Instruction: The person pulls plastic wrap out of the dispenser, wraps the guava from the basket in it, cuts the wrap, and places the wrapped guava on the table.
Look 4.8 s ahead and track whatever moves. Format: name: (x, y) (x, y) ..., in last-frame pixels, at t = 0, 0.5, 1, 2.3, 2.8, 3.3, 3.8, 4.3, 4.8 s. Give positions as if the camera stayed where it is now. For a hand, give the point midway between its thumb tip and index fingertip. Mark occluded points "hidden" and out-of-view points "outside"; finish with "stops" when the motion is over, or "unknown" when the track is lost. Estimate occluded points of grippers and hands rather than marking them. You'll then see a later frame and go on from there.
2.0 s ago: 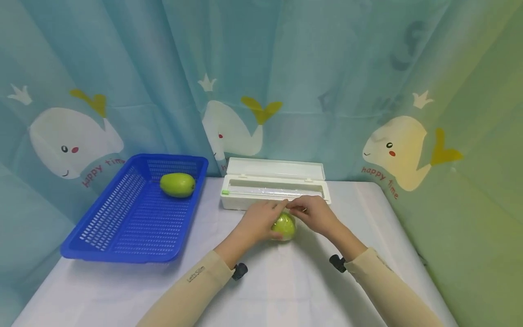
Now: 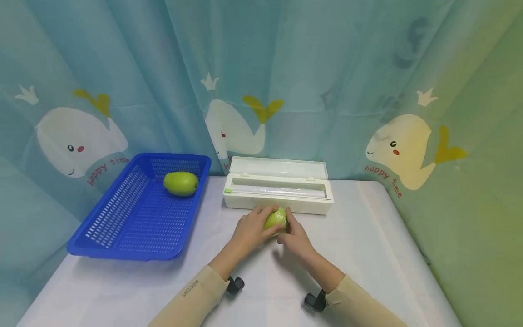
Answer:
green guava in plastic wrap: (275, 220) (273, 219) (271, 223) (276, 220) (276, 222) (268, 216) (266, 223) (267, 223) (263, 228)
left hand: (280, 217) (275, 210) (273, 212) (247, 215) (259, 209) (251, 201) (258, 199) (240, 187) (250, 204)
right hand: (283, 224) (281, 224) (270, 225) (279, 223) (278, 226) (271, 222) (269, 225) stops

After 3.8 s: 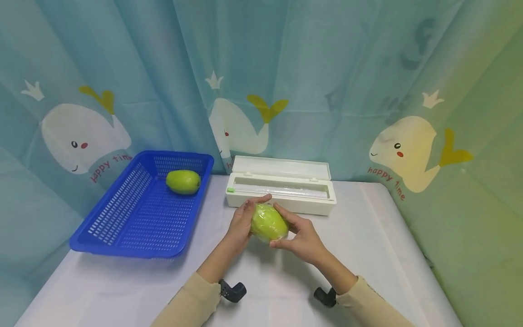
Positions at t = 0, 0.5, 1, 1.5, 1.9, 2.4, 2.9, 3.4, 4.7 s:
green guava in plastic wrap: (269, 223) (269, 223) (265, 227) (261, 220) (263, 218) (262, 214) (261, 207) (272, 210) (297, 213)
left hand: (261, 198) (242, 187) (253, 204) (254, 192) (258, 191) (260, 192) (244, 193) (260, 193) (278, 196)
right hand: (271, 225) (272, 224) (269, 225) (265, 219) (265, 215) (262, 218) (262, 211) (276, 197) (308, 195)

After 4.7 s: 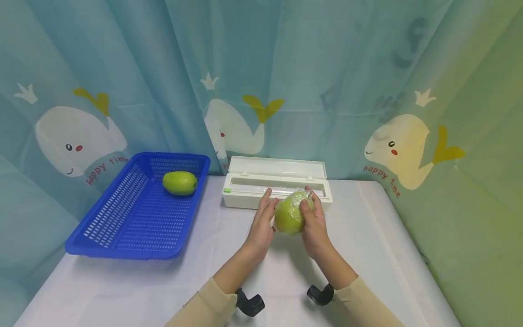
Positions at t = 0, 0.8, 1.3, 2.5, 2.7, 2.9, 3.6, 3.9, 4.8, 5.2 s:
green guava in plastic wrap: (293, 213) (317, 214) (343, 216) (362, 219) (362, 218) (361, 218) (361, 219) (360, 219) (361, 214) (361, 214)
left hand: (274, 196) (302, 212) (329, 219) (351, 224) (351, 224) (348, 224) (346, 230) (336, 230) (238, 187) (237, 188)
right hand: (304, 194) (329, 215) (353, 216) (372, 215) (372, 215) (371, 213) (370, 214) (369, 212) (328, 198) (323, 193)

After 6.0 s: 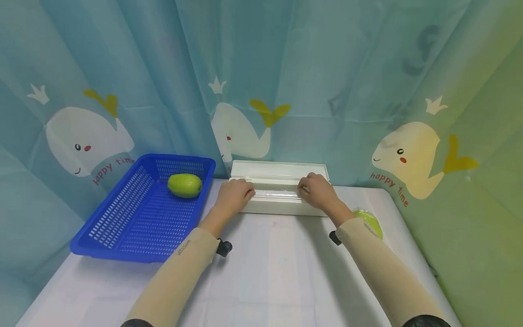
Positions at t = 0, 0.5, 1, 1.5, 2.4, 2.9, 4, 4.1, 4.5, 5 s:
clear plastic wrap sheet: (278, 193) (280, 193) (280, 192) (280, 192) (279, 190) (279, 190) (279, 186) (279, 186) (279, 185) (279, 181)
left hand: (252, 193) (255, 195) (252, 190) (249, 190) (248, 186) (244, 189) (236, 183) (237, 182) (235, 177) (236, 171)
right hand: (299, 190) (306, 187) (309, 188) (311, 187) (309, 188) (311, 190) (317, 182) (318, 181) (319, 177) (321, 172)

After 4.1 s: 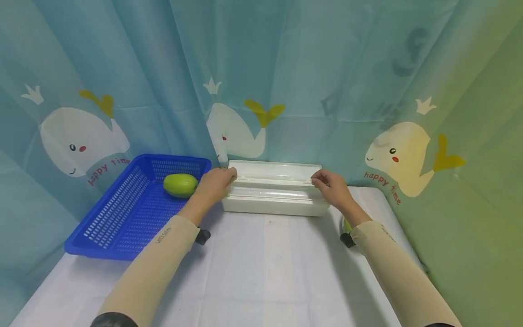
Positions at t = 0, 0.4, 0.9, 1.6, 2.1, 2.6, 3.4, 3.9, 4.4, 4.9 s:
clear plastic wrap sheet: (274, 185) (274, 184) (274, 180) (275, 177) (275, 175) (275, 172) (276, 169) (277, 167) stops
left hand: (232, 181) (231, 176) (232, 170) (232, 164) (231, 160) (231, 156) (228, 149) (227, 146) (226, 142) (224, 138)
right hand: (312, 180) (314, 176) (315, 171) (318, 166) (320, 162) (322, 158) (325, 151) (329, 148) (331, 143) (334, 139)

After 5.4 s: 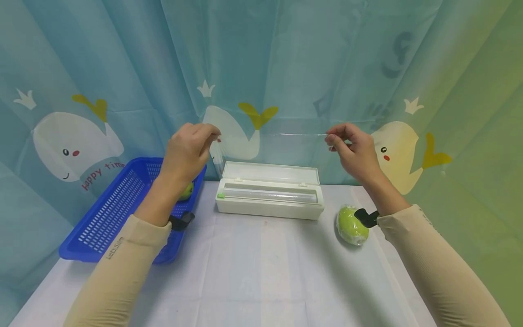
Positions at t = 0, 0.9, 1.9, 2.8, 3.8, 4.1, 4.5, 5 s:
clear plastic wrap sheet: (272, 162) (273, 157) (274, 168) (280, 215) (276, 241) (273, 246) (271, 249) (269, 250)
left hand: (216, 135) (212, 128) (208, 148) (216, 244) (221, 301) (217, 305) (218, 308) (220, 309)
right hand: (329, 136) (336, 128) (347, 148) (366, 226) (348, 279) (336, 291) (327, 298) (319, 308)

